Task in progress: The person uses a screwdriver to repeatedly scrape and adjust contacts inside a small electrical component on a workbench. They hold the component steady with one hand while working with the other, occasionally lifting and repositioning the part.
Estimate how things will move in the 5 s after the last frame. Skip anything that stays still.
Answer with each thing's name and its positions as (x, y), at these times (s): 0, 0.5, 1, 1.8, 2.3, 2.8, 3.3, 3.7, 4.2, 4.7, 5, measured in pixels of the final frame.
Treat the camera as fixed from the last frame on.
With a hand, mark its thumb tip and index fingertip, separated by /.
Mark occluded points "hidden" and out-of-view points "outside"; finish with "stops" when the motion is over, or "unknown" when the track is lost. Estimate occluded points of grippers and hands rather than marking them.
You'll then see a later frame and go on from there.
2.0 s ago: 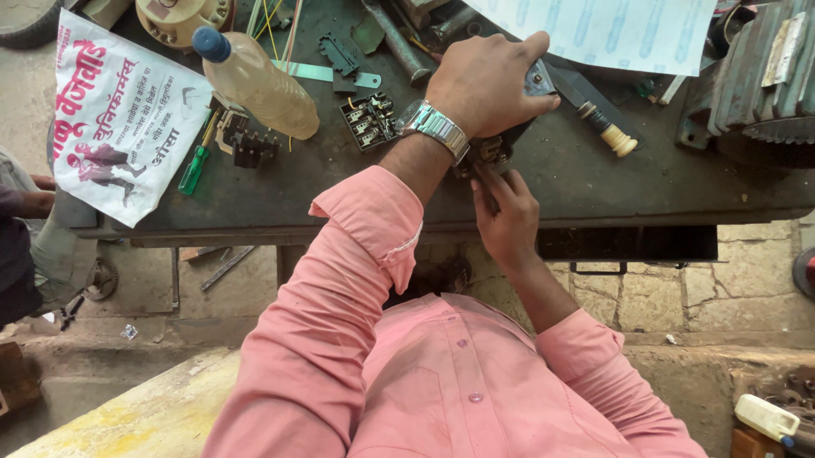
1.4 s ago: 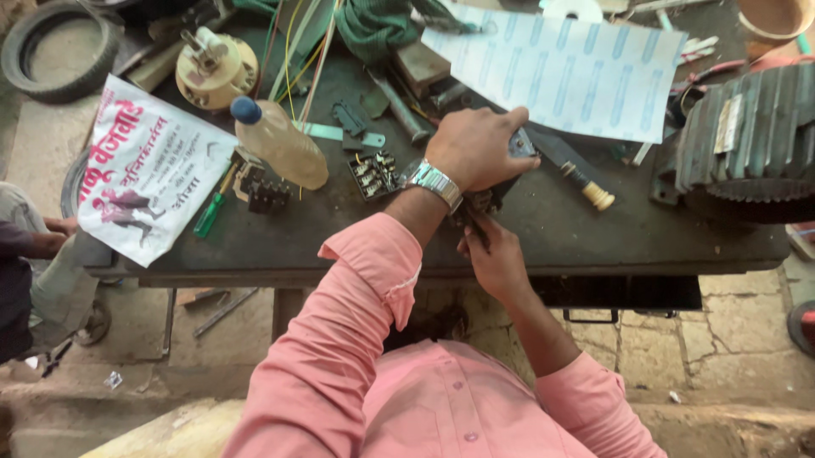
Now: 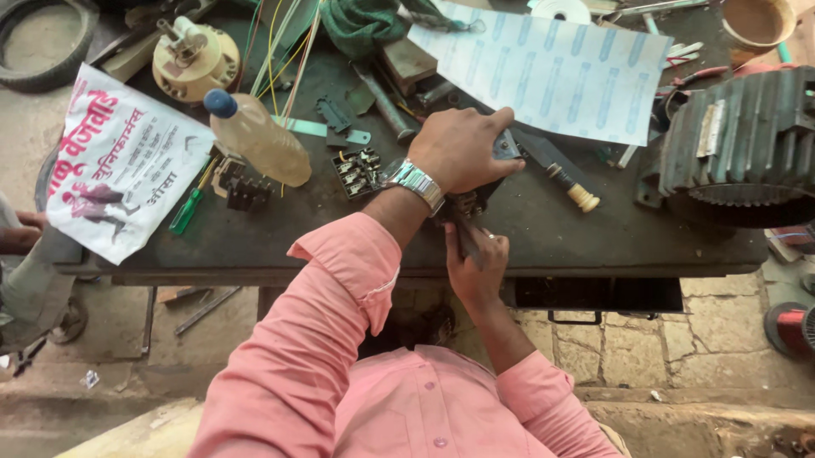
flat metal file (scraping tool): (467, 239) (469, 237) (458, 228) (463, 234) (459, 241) (457, 243) (512, 265) (489, 246) (483, 225) (466, 232) (463, 239)
left hand: (519, 164)/(498, 125) (523, 163)/(506, 119) (526, 164)/(504, 125) (528, 163)/(508, 120) (525, 162)/(507, 121) (525, 165)/(508, 125) (524, 161)/(500, 144) stops
right hand: (448, 225)/(453, 215) (449, 231)/(449, 223) (448, 231)/(455, 224) (453, 237)/(459, 220) (452, 238)/(462, 212) (450, 232)/(457, 208) (492, 254)/(491, 239) (475, 238)/(475, 226) (466, 222)/(466, 210) (461, 232)/(466, 207) (453, 233)/(464, 208)

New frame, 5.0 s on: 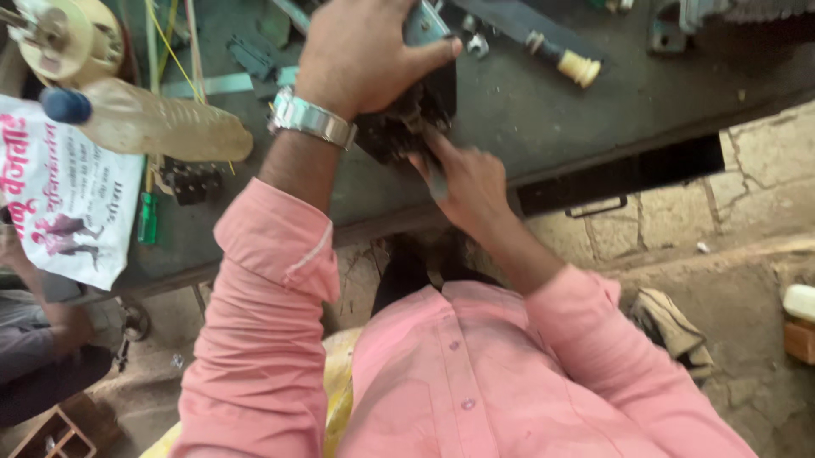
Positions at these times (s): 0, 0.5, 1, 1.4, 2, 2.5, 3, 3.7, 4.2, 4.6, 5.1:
black electrical contactor with metal base plate: (414, 99) (419, 102) (426, 98) (427, 91) (427, 102) (439, 86) (447, 93) (450, 86) (462, 88) stops
flat metal file (scraping tool): (430, 163) (439, 171) (509, 160) (449, 146) (450, 150) (454, 138) (463, 164) (455, 136) (461, 165) (455, 146) (458, 149)
left hand: (456, 48)/outside (453, 55)/(420, 2) (460, 52)/(423, 2) (464, 51)/(428, 3) (466, 65)/outside (474, 60)/(445, 5) (479, 52)/outside (472, 49)/(445, 28) (484, 40)/(456, 22) (483, 47)/(458, 24) (488, 34)/(461, 20)
right hand: (417, 160)/(422, 126) (423, 155)/(423, 128) (483, 151)/(482, 117) (444, 144)/(442, 114) (441, 155)/(440, 118) (441, 148)/(435, 119) (439, 156)/(434, 116) (441, 151)/(445, 132) (435, 153)/(439, 126) (436, 152)/(439, 128) (434, 149)/(434, 120)

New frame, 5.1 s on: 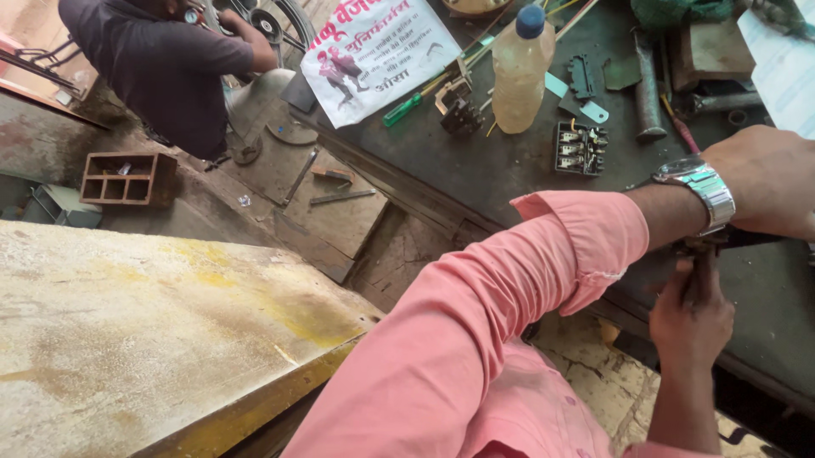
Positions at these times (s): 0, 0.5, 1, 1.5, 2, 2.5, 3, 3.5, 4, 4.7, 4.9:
black electrical contactor with metal base plate: (745, 238) (746, 240) (740, 232) (751, 234) (730, 233) (707, 218) (721, 222) (718, 221) (716, 220) (717, 227) (721, 225)
flat metal file (scraping tool): (699, 277) (700, 289) (698, 278) (707, 281) (712, 288) (742, 320) (729, 288) (684, 270) (685, 273) (677, 264) (684, 261)
left hand: outside/(796, 195) outside/(798, 193) (814, 233)/outside outside/(811, 188) (809, 229)/(814, 177) (799, 222)/(807, 153) (801, 228)/(803, 171) (798, 226)/(801, 170) (796, 226)/(795, 171) (794, 234)/(797, 178) (805, 236)/(806, 178)
right hand: (683, 260)/(698, 241) (685, 265)/(707, 238) (682, 263)/(695, 237) (685, 264)/(702, 238) (692, 266)/(693, 246) (718, 290)/(729, 282) (706, 247)/(714, 244) (680, 256)/(704, 233) (677, 261)/(698, 239) (673, 253)/(692, 237) (673, 253)/(700, 230)

